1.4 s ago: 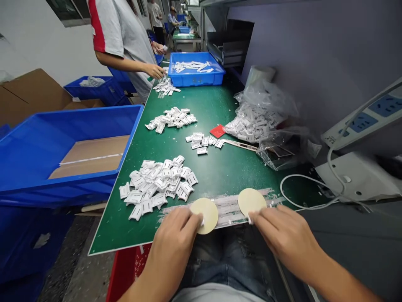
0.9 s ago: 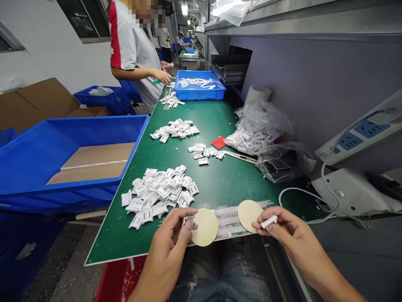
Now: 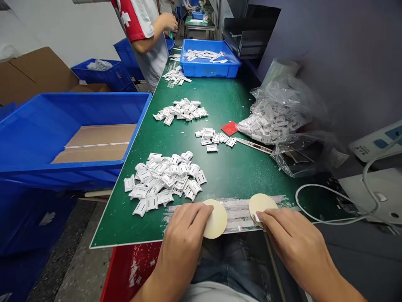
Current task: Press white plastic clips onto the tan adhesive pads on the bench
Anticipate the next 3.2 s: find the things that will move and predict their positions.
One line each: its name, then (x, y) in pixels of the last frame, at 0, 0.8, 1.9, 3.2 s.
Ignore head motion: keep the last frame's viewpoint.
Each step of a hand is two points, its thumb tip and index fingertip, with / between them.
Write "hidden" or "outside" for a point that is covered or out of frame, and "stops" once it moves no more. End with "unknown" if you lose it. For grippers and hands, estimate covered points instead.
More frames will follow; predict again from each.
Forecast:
white plastic clip: (257, 217) (256, 205) (260, 225) (274, 245)
left hand: (204, 218)/(213, 208) (208, 220)/(213, 220) stops
right hand: (267, 220)/(258, 214) (268, 213)/(265, 219) (267, 210)/(265, 217) (288, 261)/(273, 250)

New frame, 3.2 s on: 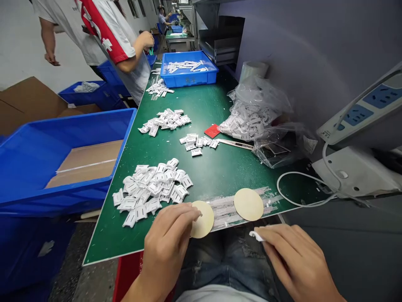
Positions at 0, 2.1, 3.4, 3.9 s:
white plastic clip: hidden (161, 215) (171, 170) hidden
white plastic clip: (256, 236) (259, 204) (221, 191) hidden
left hand: (188, 224)/(198, 220) (165, 224)/(166, 205) (175, 169)/(177, 167) (190, 152)/(188, 146)
right hand: (270, 248)/(256, 241) (260, 215)/(258, 191) (222, 187)/(217, 184) (197, 161)/(195, 159)

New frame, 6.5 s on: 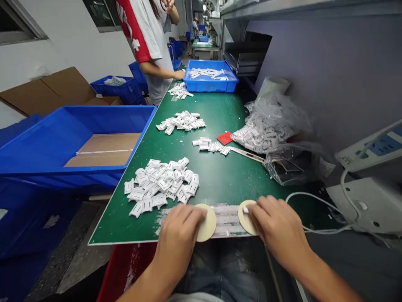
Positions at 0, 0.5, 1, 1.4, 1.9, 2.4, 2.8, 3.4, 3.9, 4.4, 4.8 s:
white plastic clip: hidden hidden (186, 221) (194, 222) (203, 223) (207, 211) (199, 235) (202, 217) (196, 271) (200, 225) (201, 221)
white plastic clip: (246, 210) (247, 221) (266, 220) (253, 214) (251, 223) (247, 203) (253, 231) (247, 213) (249, 237) (253, 221) (251, 219)
left hand: (198, 225)/(203, 227) (198, 225)/(204, 230) (189, 232)/(191, 226) (199, 212)/(204, 211) (194, 223)/(200, 221) (196, 226)/(200, 228) (195, 227)/(200, 227) (195, 226)/(199, 226) (178, 263)/(192, 255) (194, 226)/(199, 223) (191, 231)/(197, 228)
right hand: (255, 219)/(250, 222) (255, 219)/(251, 223) (265, 230)/(259, 220) (255, 221)/(250, 216) (254, 219)/(251, 216) (255, 214)/(253, 217) (257, 219)/(254, 222) (252, 217)/(250, 222) (255, 235)/(249, 230) (256, 219)/(254, 215) (257, 224)/(255, 222)

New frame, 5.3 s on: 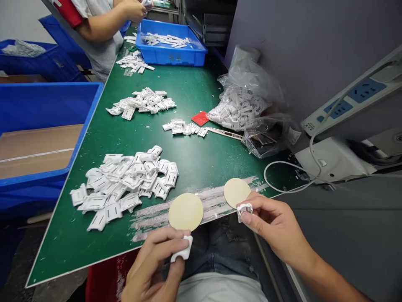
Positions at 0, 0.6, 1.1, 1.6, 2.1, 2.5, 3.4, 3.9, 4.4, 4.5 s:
white plastic clip: (182, 248) (174, 234) (180, 212) (188, 201) (177, 167) (170, 145) (170, 154) stops
white plastic clip: (244, 211) (256, 203) (245, 199) (244, 167) (243, 176) (208, 166) (184, 168) stops
white plastic clip: hidden hidden hidden hidden hidden hidden (175, 129) (135, 184) (153, 202) (152, 204)
white plastic clip: hidden hidden hidden hidden hidden hidden (212, 151) (223, 152) (247, 169) (248, 172)
left hand: (177, 250)/(187, 242) (164, 248)/(173, 226) (180, 217)/(185, 210) (182, 200)/(188, 201) (181, 205)/(186, 206) (171, 139)/(171, 139) (182, 134)/(181, 130) (134, 172)/(137, 154) (160, 203)/(163, 191) (161, 206)/(160, 191)
right hand: (241, 213)/(239, 213) (252, 204)/(248, 200) (241, 201)/(237, 195) (240, 178)/(236, 179) (241, 176)/(238, 177) (210, 165)/(209, 164) (213, 151)/(211, 150) (224, 151)/(219, 147) (250, 169)/(243, 164) (249, 173)/(245, 170)

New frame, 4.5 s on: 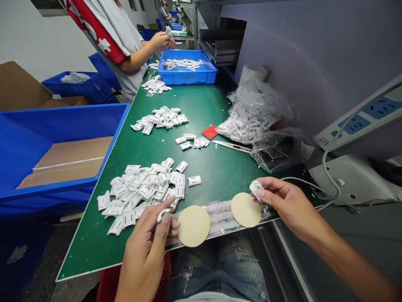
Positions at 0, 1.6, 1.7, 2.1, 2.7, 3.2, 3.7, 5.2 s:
white plastic clip: (163, 215) (189, 215) (187, 227) (192, 211) (194, 223) (197, 203) (169, 247) (196, 206)
white plastic clip: (256, 189) hidden (218, 224) (193, 222) (191, 239) (191, 220) (204, 254) (192, 223)
left hand: (171, 217)/(171, 202) (183, 218)/(187, 212) (180, 224)/(186, 216) (187, 220)/(190, 217) (190, 224)/(193, 222) (190, 217)/(191, 218) (166, 249)/(174, 238) (190, 218)/(190, 221)

